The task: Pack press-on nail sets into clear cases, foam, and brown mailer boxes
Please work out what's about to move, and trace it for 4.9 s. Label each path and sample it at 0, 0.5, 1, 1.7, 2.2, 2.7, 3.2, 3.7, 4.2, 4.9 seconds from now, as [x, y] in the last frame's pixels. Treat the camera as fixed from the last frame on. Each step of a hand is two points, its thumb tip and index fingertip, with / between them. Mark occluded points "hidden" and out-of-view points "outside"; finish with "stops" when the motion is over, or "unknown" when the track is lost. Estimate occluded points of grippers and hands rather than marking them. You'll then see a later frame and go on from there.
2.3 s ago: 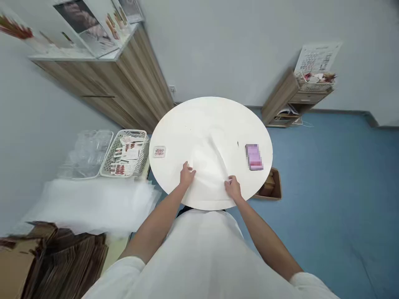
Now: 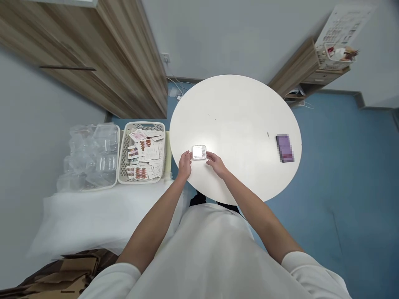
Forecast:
white foam wrapping sheet: [223, 169] [223, 169] [223, 169] [227, 164] [228, 161] [228, 158] [229, 158] [228, 170] [228, 167] [228, 164]
clear case of press-on nails: [199, 152] [235, 169] [235, 169] [234, 170] [234, 170] [234, 174] [235, 174] hidden hidden hidden
left hand: [188, 155]/[190, 151] [229, 170]/[230, 167] [238, 175]/[235, 170] [230, 191]/[232, 187] [227, 187]/[228, 184] [226, 177]/[225, 171] [234, 187]/[236, 181] [235, 201]/[235, 193] [237, 189]/[235, 186] [226, 177]/[226, 169]
right hand: [208, 163]/[206, 152] [250, 179]/[245, 170] [252, 181]/[247, 172] [249, 187]/[246, 189] [256, 187]/[252, 187] [252, 179]/[250, 174] [245, 187]/[244, 180] [245, 201]/[244, 194] [248, 187]/[248, 186] [251, 174]/[250, 169]

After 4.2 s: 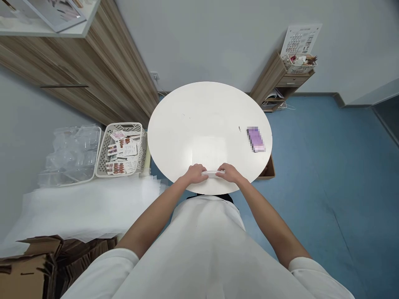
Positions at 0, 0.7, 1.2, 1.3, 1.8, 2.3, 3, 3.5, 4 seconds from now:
left hand: [207, 177]/[206, 175] [199, 168]/[199, 161] [205, 177]/[207, 168] [205, 178]/[207, 169] [205, 184]/[207, 175] [204, 169]/[204, 166] [193, 161]/[190, 156] [209, 176]/[212, 167] [210, 178]/[213, 167]
right hand: [217, 174]/[218, 174] [224, 164]/[223, 160] [215, 176]/[212, 170] [214, 178]/[213, 172] [215, 184]/[214, 178] [215, 165]/[216, 166] [226, 161]/[226, 157] [221, 162]/[227, 158] [223, 163]/[223, 161]

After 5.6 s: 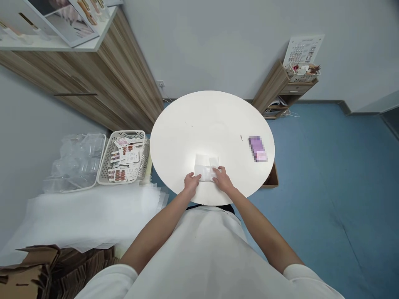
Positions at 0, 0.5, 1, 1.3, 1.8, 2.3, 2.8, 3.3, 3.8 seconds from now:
white foam wrapping sheet: [206, 169] [210, 169] [209, 170] [209, 169] [209, 173] [211, 175] [212, 172] [212, 172] [183, 160]
left hand: [200, 175]/[195, 173] [211, 180]/[210, 181] [210, 187]/[212, 180] [209, 183]/[212, 175] [209, 189]/[211, 173] [209, 182]/[209, 179] [207, 175]/[205, 173] [208, 178]/[205, 172] [179, 168]/[175, 163]
right hand: [215, 179]/[214, 170] [214, 180]/[211, 171] [214, 177]/[214, 172] [216, 179]/[212, 170] [216, 184]/[208, 173] [216, 181]/[216, 182] [217, 168]/[217, 162] [218, 182]/[216, 175] [188, 170]/[188, 162]

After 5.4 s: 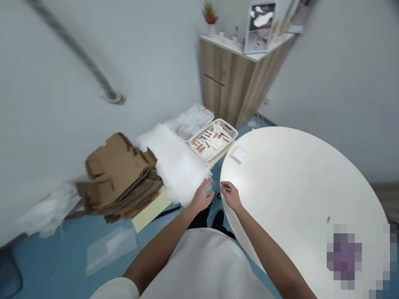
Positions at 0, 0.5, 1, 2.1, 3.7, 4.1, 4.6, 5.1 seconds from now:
brown cardboard mailer box: [113, 169] [113, 169] [107, 171] [98, 168] [271, 208] stops
left hand: [212, 193]/[212, 182] [126, 192]/[122, 184] [115, 199]/[113, 190] [104, 196]/[116, 191] [244, 199]/[244, 193] [247, 204]/[248, 189] [244, 214]/[251, 215] [248, 218]/[267, 201]
right hand: [221, 188]/[220, 184] [157, 178]/[153, 174] [136, 160]/[138, 160] [125, 161]/[137, 148] unknown

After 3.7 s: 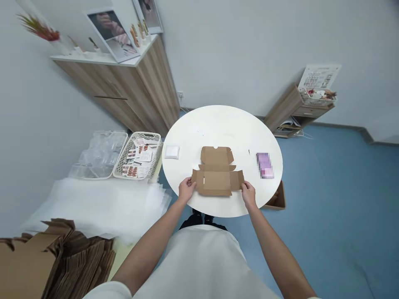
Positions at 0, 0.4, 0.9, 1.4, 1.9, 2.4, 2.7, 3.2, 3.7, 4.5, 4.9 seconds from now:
left hand: [195, 183]/[194, 178] [199, 185]/[194, 173] [203, 194]/[208, 190] [208, 193]/[212, 171] [210, 195]/[214, 171] [209, 194]/[202, 172] [196, 191]/[187, 179] [204, 185]/[201, 178] [199, 187]/[199, 184] [209, 199]/[203, 174] [211, 198]/[204, 174]

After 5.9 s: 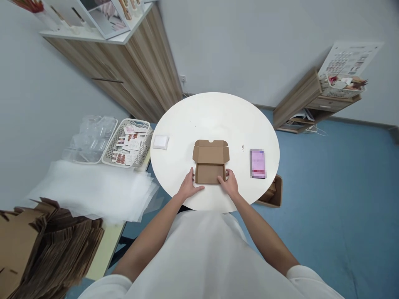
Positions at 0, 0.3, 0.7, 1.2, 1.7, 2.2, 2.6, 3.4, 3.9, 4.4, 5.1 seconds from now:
white foam wrapping sheet: [161, 142] [161, 142] [161, 142] [162, 143] [178, 157] [210, 171] [209, 175] [209, 174] [209, 174] hidden hidden
brown cardboard mailer box: [211, 164] [210, 163] [211, 161] [211, 161] [211, 161] [211, 161] [211, 161] [211, 162] [210, 170] [210, 174] [209, 174]
left hand: [203, 187]/[191, 168] [192, 181]/[184, 170] [160, 153]/[154, 148] [158, 147]/[158, 142] [173, 162]/[173, 155] [205, 179]/[208, 169] [206, 182]/[207, 177] [189, 153]/[197, 156] [185, 161]/[197, 165] [198, 176]/[194, 170] [196, 184]/[198, 177]
right hand: [221, 177]/[226, 170] [214, 176]/[219, 166] [172, 158]/[175, 153] [168, 147]/[170, 143] [185, 161]/[187, 156] [218, 178]/[216, 172] [218, 181]/[214, 175] [235, 155]/[225, 154] [234, 164]/[224, 164] [224, 177]/[225, 173] [223, 186]/[224, 176]

